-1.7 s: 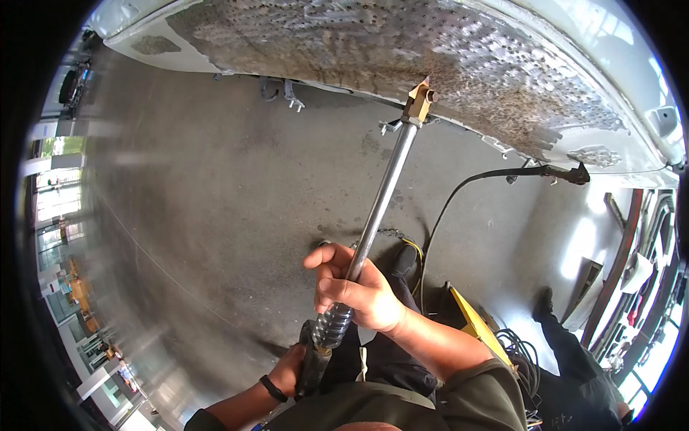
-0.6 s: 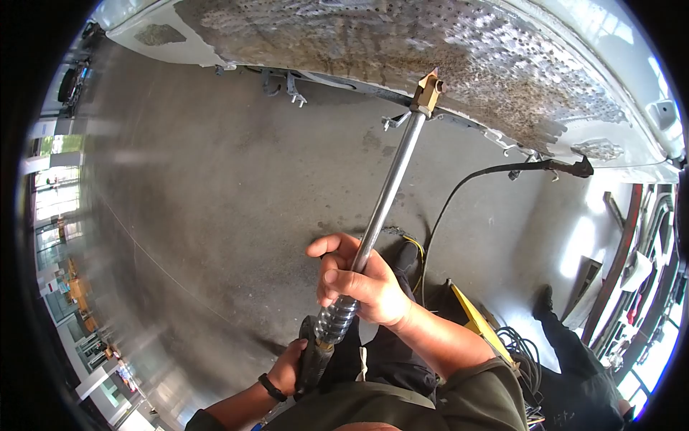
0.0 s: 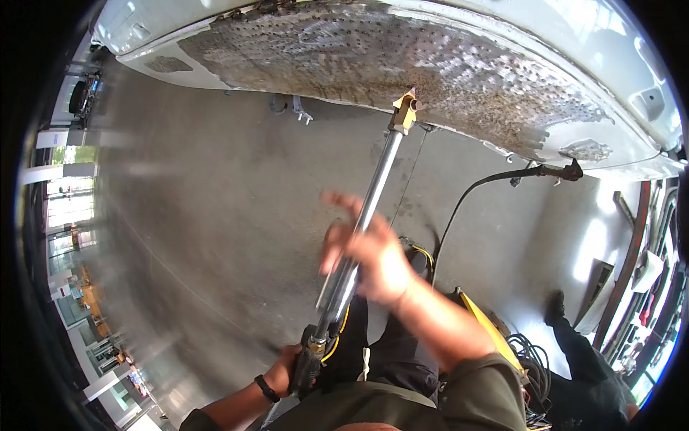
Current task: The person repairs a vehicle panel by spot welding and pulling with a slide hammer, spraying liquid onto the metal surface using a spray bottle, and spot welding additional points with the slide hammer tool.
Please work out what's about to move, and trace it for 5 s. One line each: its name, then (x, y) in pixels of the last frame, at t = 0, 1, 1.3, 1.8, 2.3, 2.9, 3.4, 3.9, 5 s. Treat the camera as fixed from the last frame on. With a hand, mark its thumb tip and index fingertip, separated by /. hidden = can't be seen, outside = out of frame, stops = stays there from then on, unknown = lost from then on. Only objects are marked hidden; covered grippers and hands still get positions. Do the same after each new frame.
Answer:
slide hammer spot welding gun: (356, 239) (363, 274) (367, 239) (374, 237) (373, 235) (371, 239) (377, 240) stops
left hand: (298, 345)/(319, 359) (301, 350)/(315, 362) (308, 327)/(325, 348) (310, 330)/(329, 350) (316, 334)/(330, 349) (303, 336)/(326, 350) (315, 330)/(334, 343) (311, 336)/(335, 345) (321, 338)/(342, 349)
right hand: (340, 229)/(328, 192) (316, 308)/(306, 293) (323, 278)/(313, 264) (326, 279)/(317, 266) (328, 276)/(315, 265) (351, 228)/(337, 197) (331, 282)/(321, 265) (356, 233)/(343, 199) (345, 286)/(332, 269)

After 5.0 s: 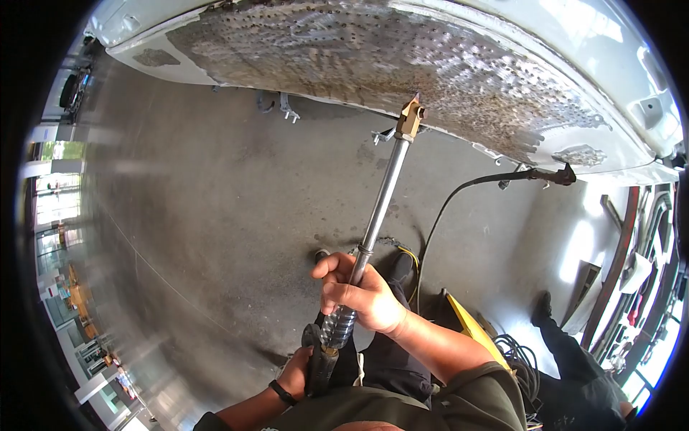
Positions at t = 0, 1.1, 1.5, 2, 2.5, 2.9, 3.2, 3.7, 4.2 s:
slide hammer spot welding gun: (367, 244) (365, 245) (368, 263) (367, 248) (363, 248) (366, 270) (365, 249) stops
left hand: (307, 342)/(329, 354) (295, 346)/(322, 355) (298, 346)/(321, 353) (307, 340)/(327, 352) (297, 341)/(325, 352) (295, 348)/(317, 354) (300, 339)/(324, 350) (308, 342)/(327, 353) (298, 347)/(323, 359)
right hand: (332, 292)/(318, 274) (338, 266)/(319, 232) (323, 308)/(306, 283) (326, 292)/(308, 269) (366, 186)/(348, 159) (318, 324)/(300, 294) (325, 300)/(303, 269) (325, 298)/(306, 264) (359, 231)/(342, 207)

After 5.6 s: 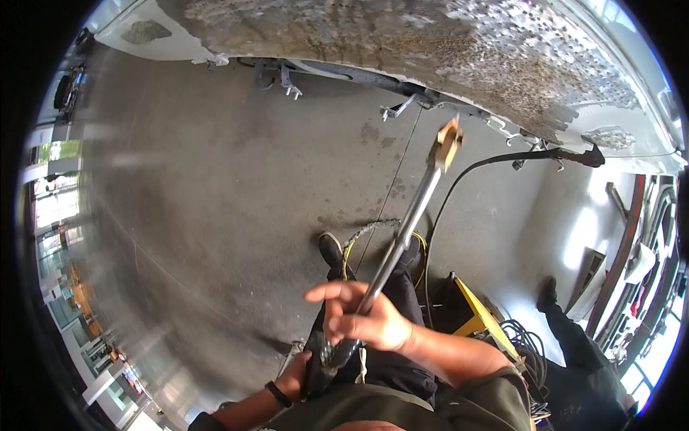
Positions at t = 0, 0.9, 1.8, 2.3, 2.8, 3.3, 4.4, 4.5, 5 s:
slide hammer spot welding gun: (391, 259) (385, 223) (353, 221) (359, 216) (358, 229) (366, 251) (336, 214) (330, 216) (332, 220)
left hand: (315, 341)/(335, 354) (314, 332)/(336, 348) (284, 318)/(307, 330) (296, 314)/(320, 336) (295, 339)/(322, 351) (305, 348)/(322, 356) (289, 340)/(304, 349) (277, 335)/(298, 349) (271, 342)/(292, 353)
right hand: (336, 328)/(309, 294) (351, 268)/(326, 220) (302, 256)/(295, 237) (311, 263)/(302, 247) (328, 265)/(305, 244) (314, 309)/(294, 285) (296, 264)/(277, 229) (304, 245)/(280, 203) (284, 270)/(268, 227)

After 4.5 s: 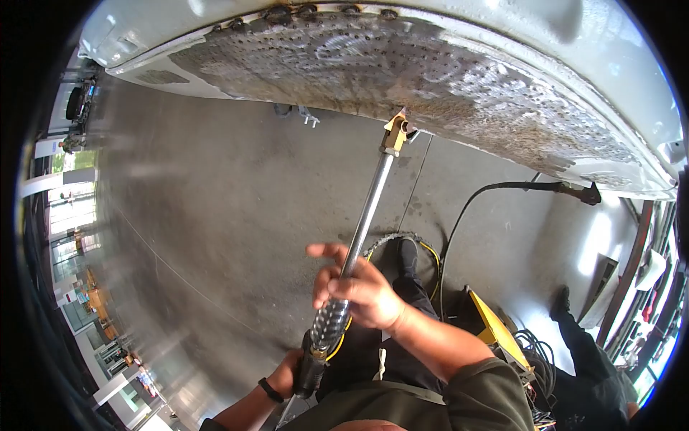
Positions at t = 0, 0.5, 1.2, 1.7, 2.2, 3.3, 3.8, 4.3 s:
slide hammer spot welding gun: (352, 254) (354, 257) (358, 271) (361, 250) (363, 250) (367, 251) (367, 248) (363, 255)
left hand: (305, 351)/(323, 363) (300, 357)/(318, 367) (304, 349)/(316, 358) (316, 344)/(328, 355) (307, 340)/(327, 351) (316, 342)/(334, 351) (320, 346)/(337, 356) (307, 351)/(331, 364)
right hand: (334, 291)/(311, 252) (318, 309)/(302, 272) (312, 315)/(301, 292) (317, 298)/(305, 279) (320, 297)/(303, 270) (323, 297)/(307, 280) (323, 301)/(307, 280) (336, 288)/(315, 271)

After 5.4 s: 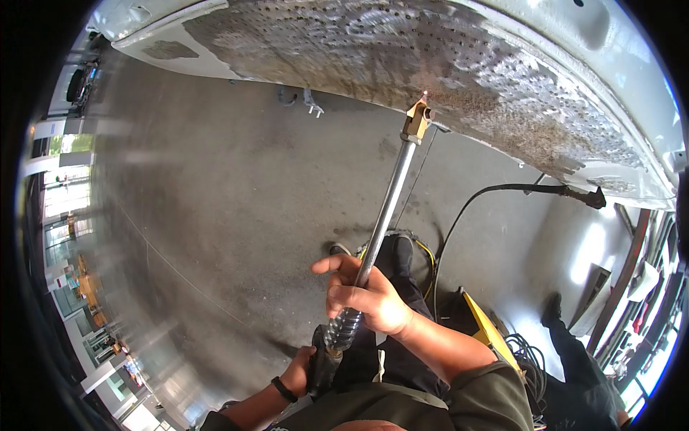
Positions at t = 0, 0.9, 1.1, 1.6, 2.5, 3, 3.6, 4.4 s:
slide hammer spot welding gun: (374, 246) (375, 252) (376, 247) (372, 248) (372, 246) (373, 246) (349, 259) (358, 246)
left hand: (315, 343)/(335, 354) (316, 342)/(333, 351) (315, 339)/(334, 351) (307, 343)/(329, 358) (314, 340)/(332, 354) (314, 344)/(331, 356) (290, 355)/(313, 369) (297, 347)/(310, 359)
right hand: (333, 293)/(317, 273) (331, 297)/(316, 282) (330, 292)/(315, 279) (346, 269)/(322, 226) (326, 292)/(309, 277) (328, 292)/(312, 276) (375, 148)/(344, 127) (310, 290)/(295, 276)

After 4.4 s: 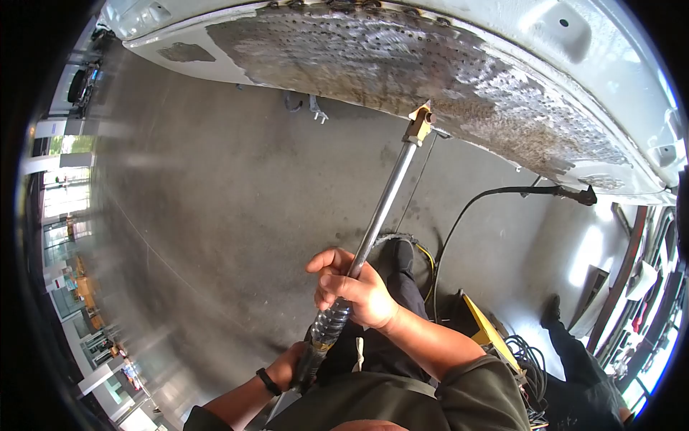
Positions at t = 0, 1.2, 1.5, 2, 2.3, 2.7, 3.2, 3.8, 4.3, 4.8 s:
slide hammer spot welding gun: (366, 244) (374, 257) (371, 251) (367, 262) (369, 286) (376, 257) (376, 256) (373, 269) (383, 262) (383, 259)
left hand: (305, 344)/(318, 356) (311, 345)/(327, 360) (317, 350)/(329, 358) (310, 357)/(328, 371) (307, 367)/(321, 377) (323, 356)/(335, 367) (322, 356)/(335, 367) (316, 362)/(333, 377) (327, 349)/(342, 364) (325, 345)/(342, 361)
right hand: (325, 281)/(310, 269) (338, 295)/(321, 279) (339, 289)/(322, 276) (387, 192)/(354, 159) (332, 316)/(316, 306) (341, 294)/(325, 285) (339, 290)/(325, 282) (392, 202)/(364, 182) (347, 293)/(333, 282) (346, 287)/(333, 277)

